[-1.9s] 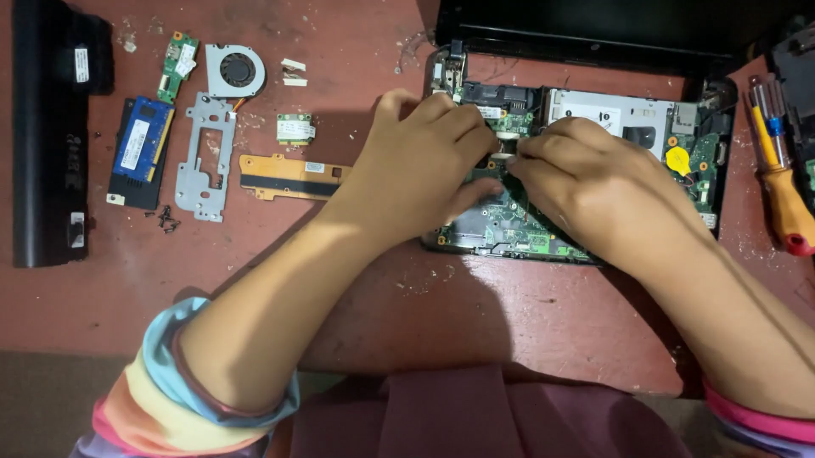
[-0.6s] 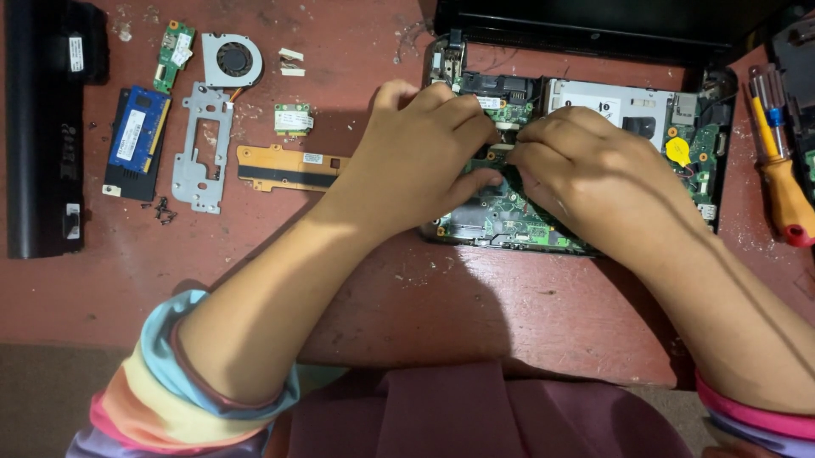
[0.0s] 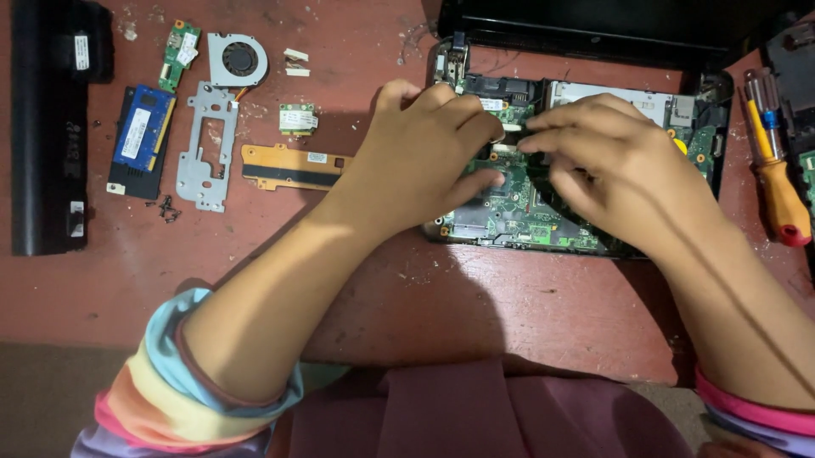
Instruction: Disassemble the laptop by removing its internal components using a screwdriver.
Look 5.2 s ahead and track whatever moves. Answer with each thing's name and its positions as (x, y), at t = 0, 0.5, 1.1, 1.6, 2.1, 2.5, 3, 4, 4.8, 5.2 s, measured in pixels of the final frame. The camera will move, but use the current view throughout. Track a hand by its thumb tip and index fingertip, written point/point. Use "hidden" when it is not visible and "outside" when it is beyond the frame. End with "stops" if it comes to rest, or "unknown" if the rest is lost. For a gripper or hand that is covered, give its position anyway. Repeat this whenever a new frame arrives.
yellow screwdriver with red cap: (776, 181) (776, 181) (791, 170) (806, 133) outside hidden (648, 9) (607, 32) (597, 29) (565, 15)
left hand: (498, 180)/(489, 134) (495, 166)/(514, 136) (493, 160)/(522, 135) (480, 154)/(476, 101) (459, 130)/(444, 129) (466, 164)/(459, 159) (488, 186)/(495, 105) (489, 198)/(485, 111) stops

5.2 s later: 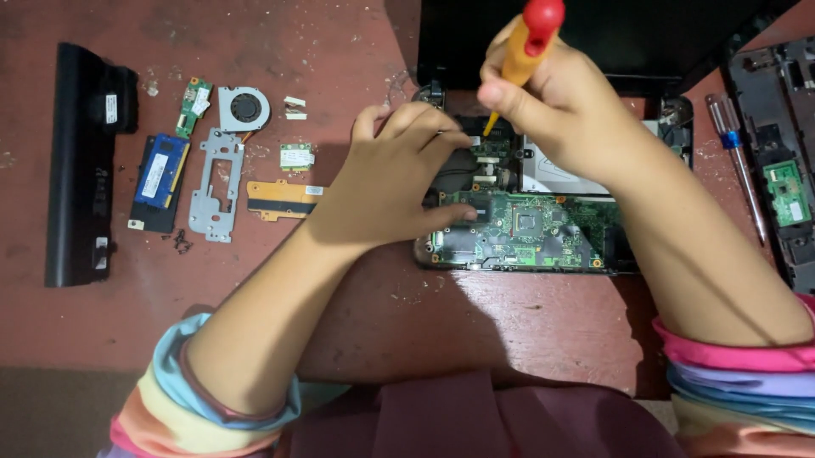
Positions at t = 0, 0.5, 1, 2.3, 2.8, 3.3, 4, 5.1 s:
yellow screwdriver with red cap: (520, 64) (549, 52) (553, 67) (541, 69) (534, 56) (542, 67) (535, 68) (544, 78)
right hand: (483, 85)/(501, 105) (516, 80)/(517, 18) (497, 79)/(523, 53) (495, 84)/(499, 51) (501, 85)/(510, 25) (521, 94)/(503, 46) (488, 98)/(510, 46) (488, 107)/(497, 57)

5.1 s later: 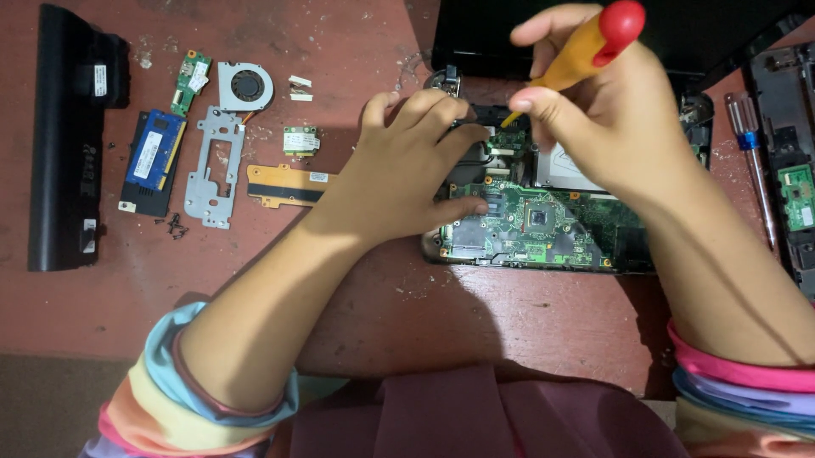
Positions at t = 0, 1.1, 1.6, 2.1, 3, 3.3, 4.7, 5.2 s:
yellow screwdriver with red cap: (569, 64) (578, 53) (573, 55) (576, 53) (573, 64) (574, 43) (590, 35) (581, 29)
right hand: (508, 93)/(520, 40) (520, 78)/(548, 31) (524, 78)/(540, 44) (513, 78)/(543, 16) (526, 70)/(543, 53) (529, 66)/(562, 42) (574, 30)/(595, 19) (555, 32)/(593, 4)

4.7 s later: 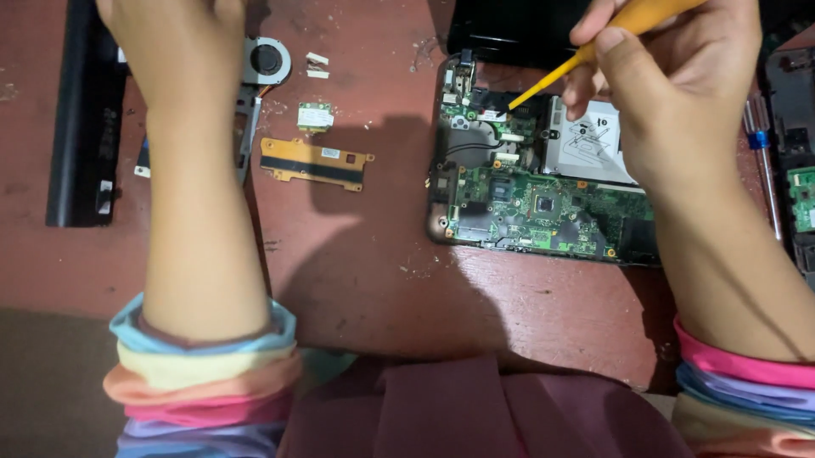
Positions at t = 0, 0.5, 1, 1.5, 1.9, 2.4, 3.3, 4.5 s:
yellow screwdriver with red cap: (618, 31) (609, 24) (624, 17) (647, 57) (640, 79) (631, 84) (642, 78) (637, 80)
right hand: (603, 25)/(624, 15) (583, 26)/outside outside (601, 84)/(646, 29) (583, 102)/(664, 50) (563, 107)/(671, 66) (574, 100)/(607, 95) (575, 98)/(604, 62)

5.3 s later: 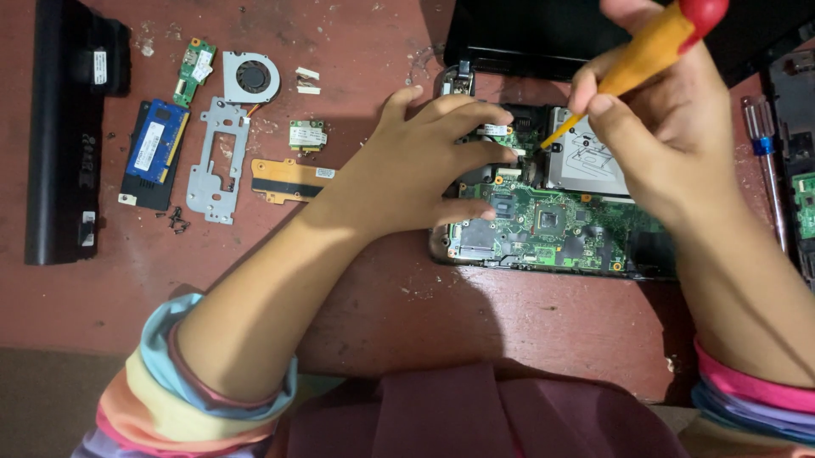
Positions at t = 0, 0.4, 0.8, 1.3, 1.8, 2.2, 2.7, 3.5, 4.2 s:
yellow screwdriver with red cap: (634, 64) (629, 84) (626, 70) (630, 75) (589, 94) (623, 79) (625, 94) (630, 106) (614, 66)
right hand: (590, 91)/(615, 9) (574, 100)/(575, 52) (570, 107)/(603, 30) (577, 92)/(585, 63) (536, 126)/(547, 88) (581, 106)/(589, 83) (565, 111)/(598, 90) (570, 110)/(608, 94) (576, 96)/(585, 45)

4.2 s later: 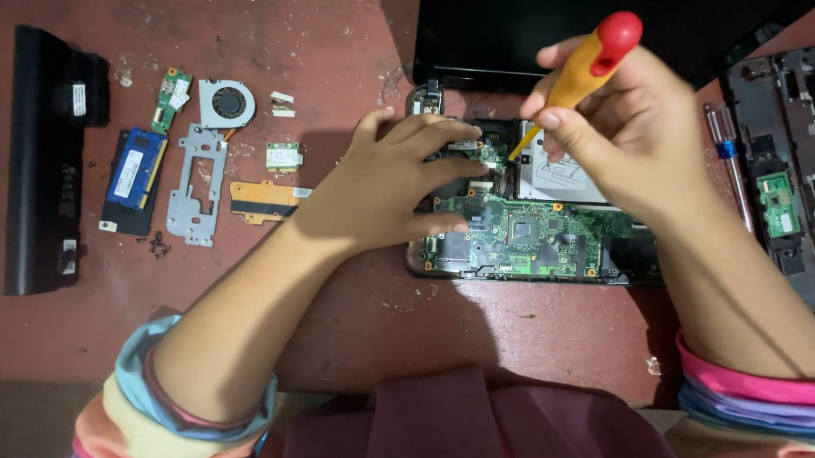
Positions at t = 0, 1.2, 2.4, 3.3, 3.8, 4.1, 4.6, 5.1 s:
yellow screwdriver with red cap: (573, 81) (583, 91) (632, 71) (598, 80) (585, 78) (583, 78) (583, 80) (648, 43)
left hand: (460, 228)/(483, 169) (460, 229)/(482, 168) (468, 226)/(486, 159) (199, 23)/(192, 20) (200, 36)/(205, 13) (203, 39)/(205, 12) (203, 36)/(204, 13) (212, 12)/outside
right hand: (539, 111)/(544, 63) (539, 117)/(542, 87) (582, 91)/(599, 37) (554, 100)/(569, 52) (544, 99)/(555, 52) (542, 101)/(555, 52) (540, 102)/(553, 54) (629, 41)/(650, 15)

